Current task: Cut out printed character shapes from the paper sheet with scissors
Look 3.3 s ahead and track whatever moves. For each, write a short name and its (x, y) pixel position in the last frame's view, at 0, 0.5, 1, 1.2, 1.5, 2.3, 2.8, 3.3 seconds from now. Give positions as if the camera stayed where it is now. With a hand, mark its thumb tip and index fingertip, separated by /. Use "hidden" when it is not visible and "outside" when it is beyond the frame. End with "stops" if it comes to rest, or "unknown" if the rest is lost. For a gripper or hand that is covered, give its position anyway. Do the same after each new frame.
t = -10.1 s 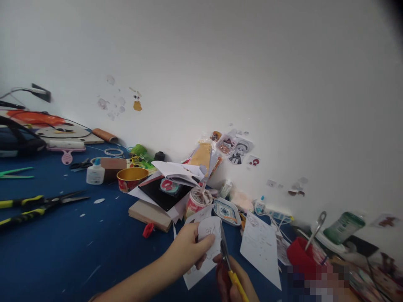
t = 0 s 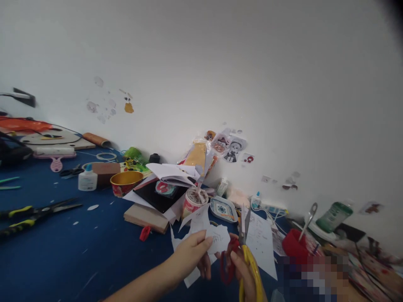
small white paper character cutout: (218, 240) (228, 255) (239, 274) (240, 279) stops
paper sheet with printed characters: (198, 227) (198, 227) (208, 247) (206, 248) (205, 246) (211, 236) (218, 225) (221, 224)
left hand: (218, 237)/(218, 248) (220, 246)/(218, 258) (209, 239)/(207, 249) (197, 234)/(198, 242) (192, 245)/(195, 236) (195, 235)/(197, 222) (216, 233)/(201, 220) (216, 233)/(196, 215)
right hand: (230, 249)/(227, 241) (226, 247)/(224, 238) (244, 266)/(235, 245) (245, 266)/(238, 248) (242, 249)/(243, 236) (236, 243)/(241, 233) unknown

